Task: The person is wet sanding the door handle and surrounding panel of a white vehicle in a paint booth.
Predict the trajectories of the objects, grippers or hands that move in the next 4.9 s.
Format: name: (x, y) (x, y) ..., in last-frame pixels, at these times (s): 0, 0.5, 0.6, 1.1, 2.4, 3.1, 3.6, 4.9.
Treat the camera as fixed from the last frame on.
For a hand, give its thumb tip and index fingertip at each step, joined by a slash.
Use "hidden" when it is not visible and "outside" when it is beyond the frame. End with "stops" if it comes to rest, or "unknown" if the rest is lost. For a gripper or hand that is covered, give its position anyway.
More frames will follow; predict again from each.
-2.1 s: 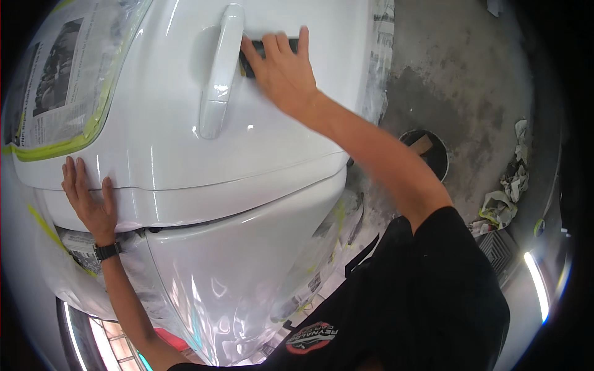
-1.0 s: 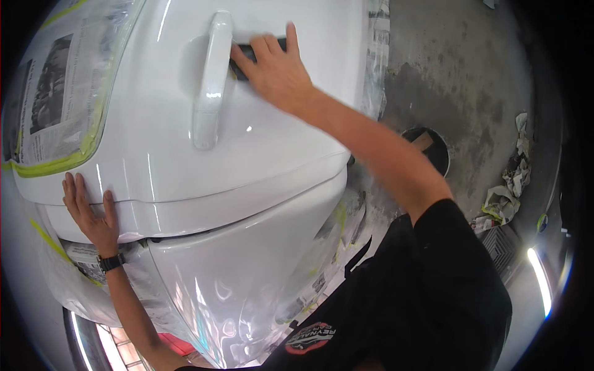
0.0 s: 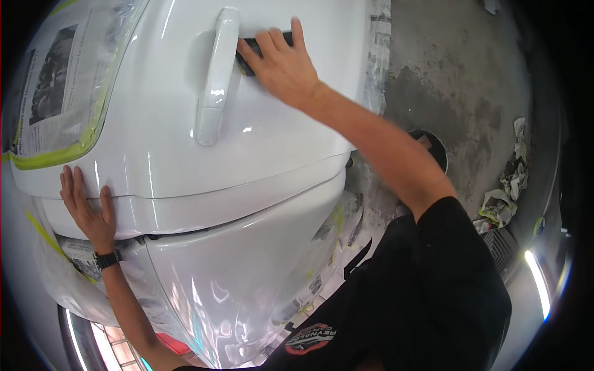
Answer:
yellow sanding block with dark sandpaper: (262, 52) (271, 65) (267, 57) (263, 86) (259, 54) (255, 72) (260, 57) (422, 178)
right hand: (258, 63)/(242, 45) (272, 68)/(244, 48) (268, 62)/(238, 44) (270, 92)/(238, 69) (253, 67)/(243, 50) (250, 73)/(238, 56) (251, 69)/(238, 54) (422, 183)/(421, 176)

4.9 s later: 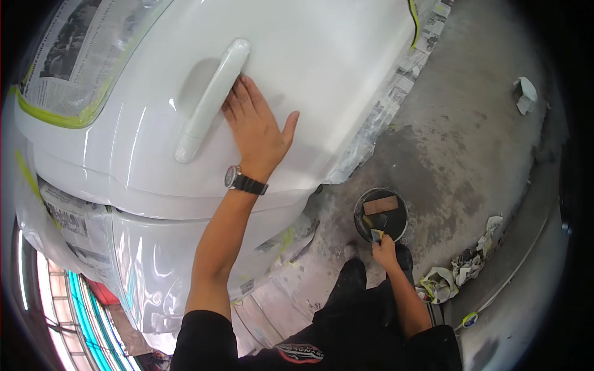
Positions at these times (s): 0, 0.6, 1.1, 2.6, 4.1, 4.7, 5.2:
yellow sanding block with dark sandpaper: (377, 236) (368, 224) (395, 216) (372, 181) (251, 112) (265, 98) (270, 78)
teal cloth: hidden hidden hidden (231, 130) (151, 101) (154, 97) (154, 97)
left hand: (295, 113)/(250, 78) (363, 219)/(371, 223) (390, 225)/(388, 225) (253, 137)/(233, 104) (140, 113)/(145, 97) stops
right hand: (375, 240)/(377, 233) (371, 220)/(371, 221) (391, 221)/(397, 212) (374, 186)/(372, 177) (247, 118)/(241, 94) (247, 106)/(247, 82) (260, 86)/(245, 65)

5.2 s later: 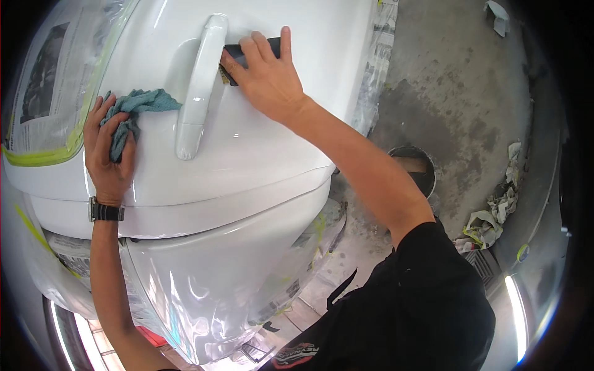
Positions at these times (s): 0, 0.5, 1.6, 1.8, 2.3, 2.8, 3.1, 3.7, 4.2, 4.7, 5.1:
yellow sanding block with dark sandpaper: (249, 58) (245, 77) (238, 110) (243, 74) (241, 90) (239, 108) (242, 88) (250, 53) (231, 95) (254, 59) (234, 85)
right hand: (241, 70)/(219, 53) (234, 94)/(215, 77) (233, 121)/(218, 97) (237, 94)/(219, 70) (230, 104)/(223, 81) (228, 111)/(221, 84) (231, 97)/(223, 75) (243, 68)/(221, 55) (232, 101)/(211, 101) (248, 79)/(219, 84) (236, 96)/(215, 96)

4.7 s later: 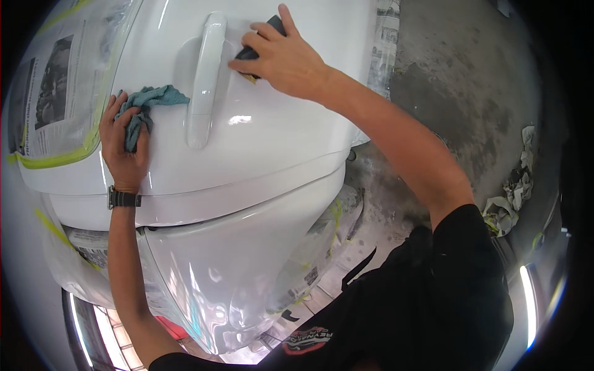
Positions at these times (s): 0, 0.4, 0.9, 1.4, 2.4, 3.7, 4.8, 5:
yellow sanding block with dark sandpaper: (257, 49) (240, 75) (238, 73) (239, 73) (256, 61) (250, 52) (248, 68) (246, 56)
right hand: (253, 69)/(226, 76) (243, 85)/(222, 87) (239, 86)/(213, 89) (245, 92)/(216, 92) (253, 71)/(237, 60) (251, 58)/(229, 47) (244, 80)/(221, 71) (246, 78)/(224, 73)

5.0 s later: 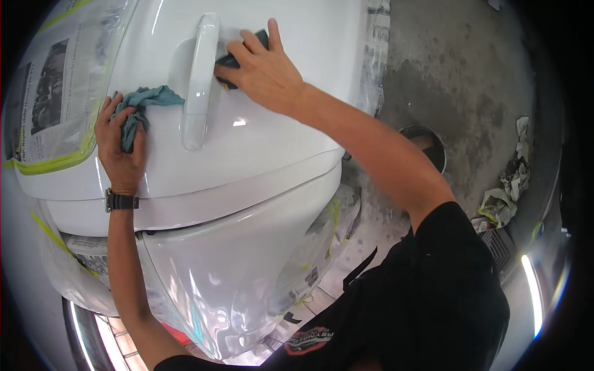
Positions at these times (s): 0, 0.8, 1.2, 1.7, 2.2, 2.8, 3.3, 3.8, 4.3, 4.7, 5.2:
yellow sanding block with dark sandpaper: (240, 58) (241, 70) (248, 56) (235, 82) (235, 91) (238, 97) (263, 53) (258, 74) (266, 59) (254, 84) (279, 90)
right hand: (241, 80)/(220, 76) (236, 84)/(217, 72) (247, 60)/(223, 51) (244, 84)/(214, 90) (238, 96)/(214, 98) (233, 89)/(220, 74) (258, 60)/(233, 43) (261, 81)/(225, 62) (262, 70)/(229, 52) (260, 97)/(231, 69) (271, 95)/(260, 83)

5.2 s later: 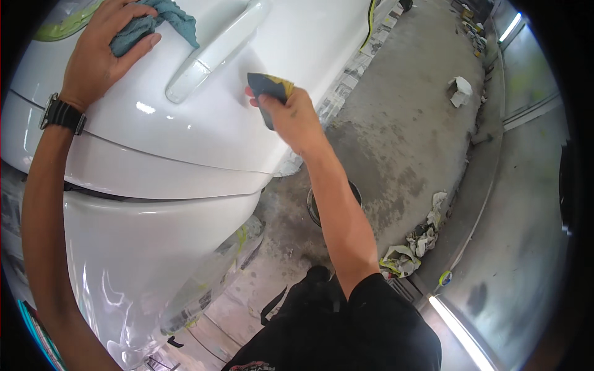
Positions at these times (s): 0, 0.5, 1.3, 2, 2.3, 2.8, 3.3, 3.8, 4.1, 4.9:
yellow sanding block with dark sandpaper: (268, 96) (269, 89) (250, 60) (253, 50) (256, 45) (254, 37) (240, 62) (257, 39) stops
teal cloth: (153, 20) (150, 29) (155, 24) (151, 27) (153, 26) (149, 31) hidden hidden hidden (145, 32)
right hand: (260, 96)/(253, 81) (269, 79)/(259, 72) (230, 53)/(235, 66) (238, 44)/(239, 54) (236, 44)/(240, 47) (236, 43)/(241, 45) (228, 57)/(230, 64) (239, 39)/(242, 42) stops

